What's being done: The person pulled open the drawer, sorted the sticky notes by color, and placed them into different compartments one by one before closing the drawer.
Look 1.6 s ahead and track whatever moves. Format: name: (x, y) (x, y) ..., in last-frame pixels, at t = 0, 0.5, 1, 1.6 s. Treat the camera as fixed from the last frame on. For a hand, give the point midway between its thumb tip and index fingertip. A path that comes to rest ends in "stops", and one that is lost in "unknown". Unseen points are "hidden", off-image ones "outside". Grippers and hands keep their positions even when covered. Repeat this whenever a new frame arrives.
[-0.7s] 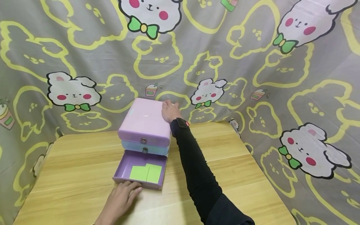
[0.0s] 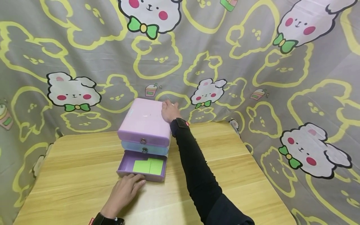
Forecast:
purple plastic drawer: (142, 167) (144, 163) (146, 158) hidden
left hand: (144, 182) (146, 174) (149, 165) unknown

